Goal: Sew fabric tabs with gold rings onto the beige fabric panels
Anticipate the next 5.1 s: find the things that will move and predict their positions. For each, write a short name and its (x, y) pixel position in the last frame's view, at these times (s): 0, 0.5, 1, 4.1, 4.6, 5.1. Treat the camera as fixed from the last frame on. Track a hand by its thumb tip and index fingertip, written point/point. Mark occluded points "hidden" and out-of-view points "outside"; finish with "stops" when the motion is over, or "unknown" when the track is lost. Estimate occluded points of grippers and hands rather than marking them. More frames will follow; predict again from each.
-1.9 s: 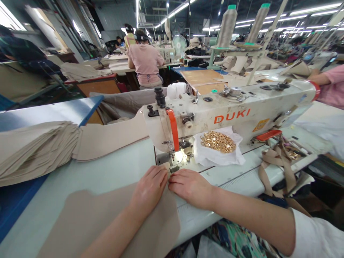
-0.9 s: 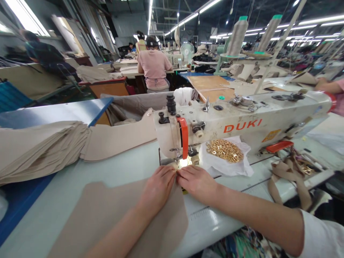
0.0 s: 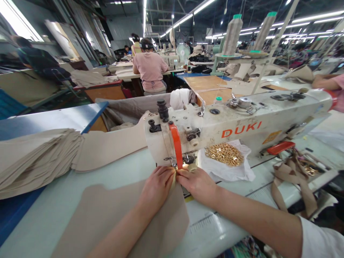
beige fabric panel: (125, 219) (120, 229) (118, 228) (105, 149) (108, 149) (108, 149)
beige fabric panel: (23, 154) (23, 154) (23, 154) (23, 154) outside (61, 234)
left hand: (175, 174)/(178, 173) (174, 178)/(178, 173) (173, 180)/(177, 173) (79, 158)/(72, 147) outside (87, 228)/(98, 235)

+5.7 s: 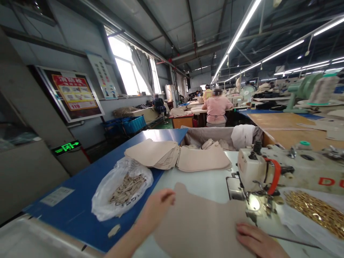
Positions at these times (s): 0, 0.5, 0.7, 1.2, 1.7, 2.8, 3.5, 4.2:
beige fabric panel: (200, 226) (197, 224) (197, 224) (209, 208) (219, 211) stops
small beige fabric tab: hidden hidden (139, 181) hidden hidden hidden (255, 219) (255, 222)
small gold ring: hidden hidden hidden hidden hidden (300, 208) (263, 221) (261, 223)
left hand: (172, 199)/(175, 201) (136, 182)/(138, 186) (137, 182)/(139, 184) (226, 207)/(224, 208) (234, 204)/(231, 207) (237, 207)/(235, 210) (251, 221)/(252, 226) (250, 224)/(251, 228)
right hand: (249, 244)/(236, 239) (248, 246)/(234, 239) (247, 246)/(231, 237) (243, 233)/(237, 228) (289, 190)/(288, 192) (301, 208)/(300, 208) (267, 226)/(264, 220) (265, 222)/(262, 224)

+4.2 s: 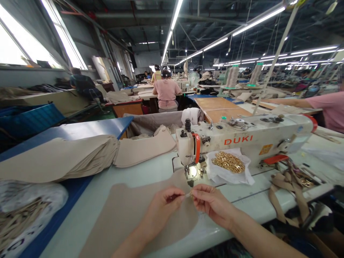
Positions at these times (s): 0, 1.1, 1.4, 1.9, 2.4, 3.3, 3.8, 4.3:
beige fabric panel: (143, 214) (143, 214) (143, 214) (143, 214) (143, 214) (143, 214) (146, 218) (148, 225)
small beige fabric tab: (188, 195) (183, 209) (183, 210) (183, 211) (184, 207) (188, 203) (187, 189) (186, 184)
small gold ring: (191, 193) (186, 205) (184, 206) (181, 208) (181, 206) (186, 203) (184, 190) hidden
left hand: (185, 198)/(186, 200) (188, 207)/(185, 209) (186, 211)/(182, 213) (184, 212)/(179, 215) (187, 208)/(179, 204) (186, 200)/(183, 201) (182, 191)/(184, 185) (183, 189)/(185, 188)
right hand: (193, 192)/(193, 193) (186, 204)/(189, 207) (185, 210)/(187, 205) (189, 211)/(188, 215) (189, 206)/(188, 211) (192, 204)/(189, 209) (192, 191)/(192, 193) (188, 187)/(187, 189)

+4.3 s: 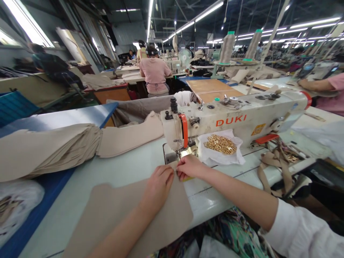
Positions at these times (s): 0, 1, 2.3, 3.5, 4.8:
beige fabric panel: (132, 216) (133, 213) (133, 205) (135, 207) (142, 183)
small beige fabric tab: (176, 169) (180, 174) (178, 172) (178, 169) (179, 159)
left hand: (173, 174)/(175, 174) (174, 171)/(177, 175) (176, 169)/(179, 173) (177, 169)/(180, 171) (178, 157)/(179, 158)
right hand: (178, 172)/(177, 174) (189, 188)/(184, 184) (180, 186)/(180, 187) (182, 180)/(179, 177) (183, 165)/(180, 165)

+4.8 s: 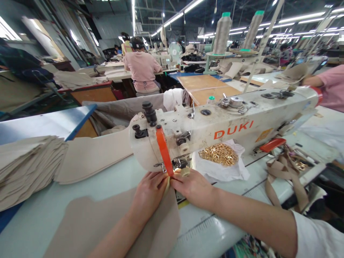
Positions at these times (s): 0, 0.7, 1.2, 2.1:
beige fabric panel: (114, 226) (106, 244) (108, 242) (121, 223)
left hand: (167, 177)/(170, 177) (168, 182)/(172, 177) (168, 187)/(172, 179) (169, 182)/(171, 175)

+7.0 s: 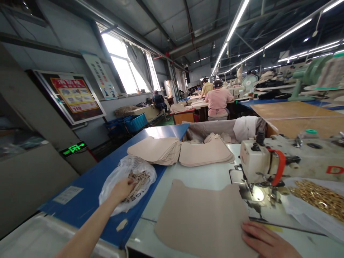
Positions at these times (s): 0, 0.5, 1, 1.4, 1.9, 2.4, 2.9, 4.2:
beige fabric panel: (202, 219) (202, 219) (205, 200) (207, 197) stops
small beige fabric tab: hidden (132, 179) hidden hidden hidden hidden hidden (246, 210)
left hand: (133, 182)/(134, 186) (136, 180)/(135, 186) (201, 193)/(206, 186) (229, 191)/(236, 187) (230, 189)/(234, 185) (231, 189)/(235, 185) (229, 188)/(232, 185) (244, 213)/(247, 220)
right hand: (257, 249)/(240, 238) (252, 248)/(239, 238) (244, 243)/(233, 225) (309, 200)/(289, 190) (295, 187)/(292, 187) (300, 187)/(298, 190) (292, 186)/(290, 186) (252, 213)/(246, 208)

